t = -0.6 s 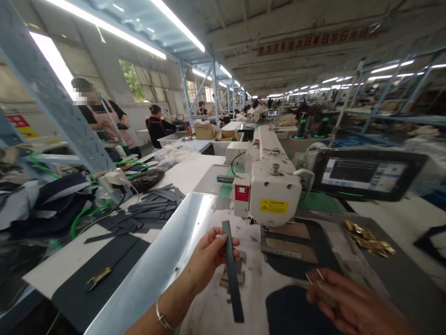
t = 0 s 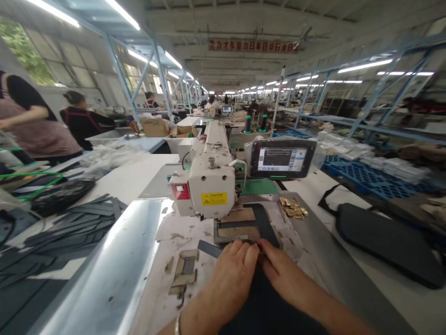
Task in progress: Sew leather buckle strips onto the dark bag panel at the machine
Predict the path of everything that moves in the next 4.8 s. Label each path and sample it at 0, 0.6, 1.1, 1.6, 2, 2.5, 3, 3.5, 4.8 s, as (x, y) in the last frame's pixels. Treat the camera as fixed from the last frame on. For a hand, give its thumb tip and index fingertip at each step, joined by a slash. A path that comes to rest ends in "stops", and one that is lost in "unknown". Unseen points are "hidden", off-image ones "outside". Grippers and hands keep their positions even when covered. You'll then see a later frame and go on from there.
dark leather strip: (215, 251) (250, 224) (248, 223) (249, 222) (249, 222) (250, 222) (249, 223) (234, 224) (227, 225)
left hand: (246, 262)/(258, 260) (253, 240)/(247, 221) (248, 239)/(245, 222) stops
right hand: (255, 259)/(250, 259) (254, 220)/(260, 225) (252, 220)/(255, 225) (256, 220)/(260, 221) (255, 218)/(260, 217) (252, 219)/(260, 218) (256, 221)/(259, 223) (257, 221)/(260, 223) (246, 224)/(248, 227)

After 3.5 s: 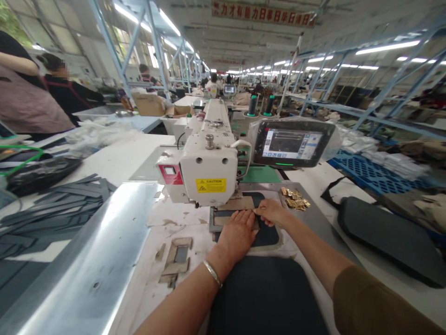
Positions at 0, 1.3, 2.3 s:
dark leather strip: (230, 213) (223, 213) (215, 209)
gold metal buckle: hidden (243, 214) (234, 210)
left hand: (257, 231)/(256, 214) (206, 230)/(202, 217) (195, 227)/(192, 213)
right hand: (255, 211)/(258, 214) (244, 214)/(245, 217) (233, 210)/(235, 212)

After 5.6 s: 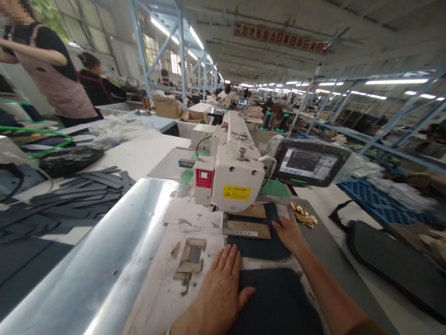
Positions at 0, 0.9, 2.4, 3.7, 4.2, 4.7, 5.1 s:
dark leather strip: hidden hidden hidden hidden hidden (193, 245) (252, 251)
gold metal buckle: hidden hidden hidden hidden (288, 227) (284, 238) (285, 245)
left hand: (255, 288)/(242, 254) (254, 282)/(248, 253) (250, 281)/(247, 255) (78, 234)/(76, 240) unknown

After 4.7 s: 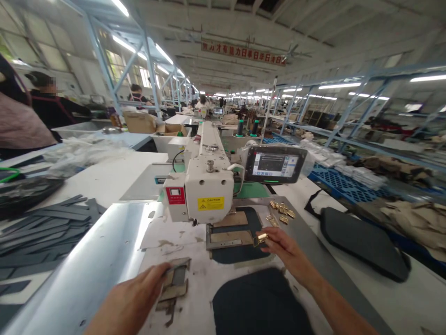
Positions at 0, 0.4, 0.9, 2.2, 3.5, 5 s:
dark leather strip: (174, 267) (234, 259) (247, 269) (241, 242) (239, 228) (239, 228)
gold metal buckle: (262, 239) (264, 245) (260, 255) (266, 231) (251, 227) (254, 226)
left hand: (156, 278)/(163, 271) (232, 269)/(231, 277) (240, 280)/(239, 287) (214, 244)/(222, 241) (239, 247)/(234, 228) (239, 245)/(234, 228)
right hand: (267, 241)/(261, 232) (270, 250)/(265, 240) (256, 251)/(255, 250) (264, 233)/(266, 233) (248, 227)/(252, 225) (250, 222)/(254, 220)

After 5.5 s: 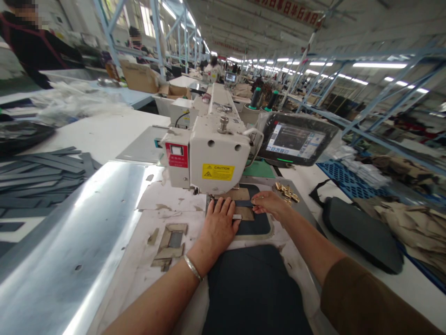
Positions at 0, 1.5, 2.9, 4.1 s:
dark leather strip: (241, 203) (234, 203) (198, 201) (230, 199)
gold metal buckle: (254, 204) (252, 206) (223, 203) (254, 204)
left hand: (239, 219)/(235, 202) (225, 223)/(224, 205) (181, 217)/(175, 204) (212, 224)/(211, 207)
right hand: (252, 202)/(253, 199) (250, 203)/(253, 205) (220, 204)/(222, 208) (252, 200)/(254, 203)

